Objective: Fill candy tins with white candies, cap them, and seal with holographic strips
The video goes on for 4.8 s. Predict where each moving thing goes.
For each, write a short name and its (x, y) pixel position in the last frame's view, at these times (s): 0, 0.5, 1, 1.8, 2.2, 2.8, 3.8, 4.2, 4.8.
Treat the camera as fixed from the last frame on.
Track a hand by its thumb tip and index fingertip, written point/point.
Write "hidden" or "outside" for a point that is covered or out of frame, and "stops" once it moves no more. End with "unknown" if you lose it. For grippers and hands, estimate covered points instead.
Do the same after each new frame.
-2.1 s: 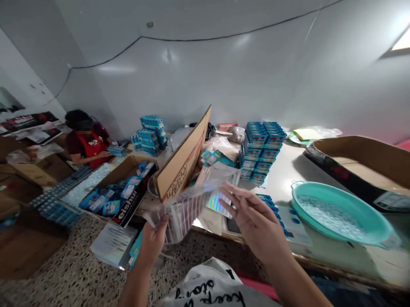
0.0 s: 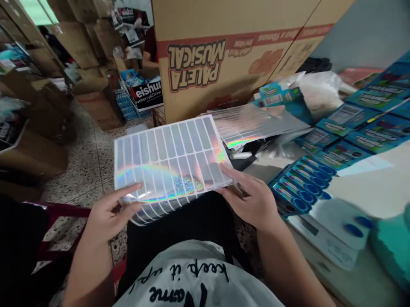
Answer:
holographic sticker sheet with white backing: (172, 167) (171, 190) (168, 206) (179, 224) (177, 221) (176, 226) (169, 185) (227, 129) (229, 131)
holographic sealing strip: hidden hidden hidden hidden hidden hidden (257, 216) (382, 202) (341, 196)
left hand: (141, 203)/(138, 185) (145, 202)/(143, 196) (138, 194)/(133, 182) (176, 192)/(167, 207) (175, 190)/(164, 205) (173, 192)/(165, 206) (173, 160)/(170, 167) (246, 100)/(240, 97) (326, 182)/(319, 174)
right hand: (217, 185)/(214, 165) (207, 188)/(200, 183) (193, 192)/(189, 199) (190, 190)/(181, 187) (191, 192)/(182, 188) (184, 192)/(175, 190) (271, 218)/(272, 225) (408, 203)/(395, 209) (394, 214)/(367, 207)

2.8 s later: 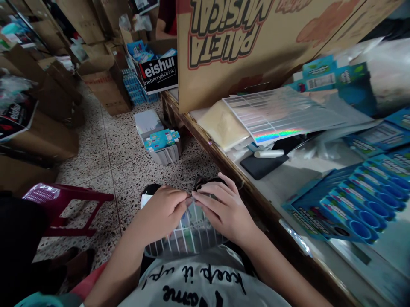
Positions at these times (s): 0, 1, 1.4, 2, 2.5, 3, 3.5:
holographic sticker sheet with white backing: (187, 230) (181, 183) (258, 120) (261, 123) stops
holographic sealing strip: hidden (322, 262) outside outside (333, 219) (321, 221) (325, 232)
left hand: (187, 197)/(177, 213) (188, 158)/(183, 165) (303, 77)/(288, 74) outside (313, 195)/(305, 202) (312, 222)/(312, 221) (336, 216)/(319, 212)
right hand: (201, 199)/(189, 196) (354, 277)/(348, 281) outside outside (376, 225)/(359, 210) (350, 222)/(312, 196) (347, 241)/(323, 201)

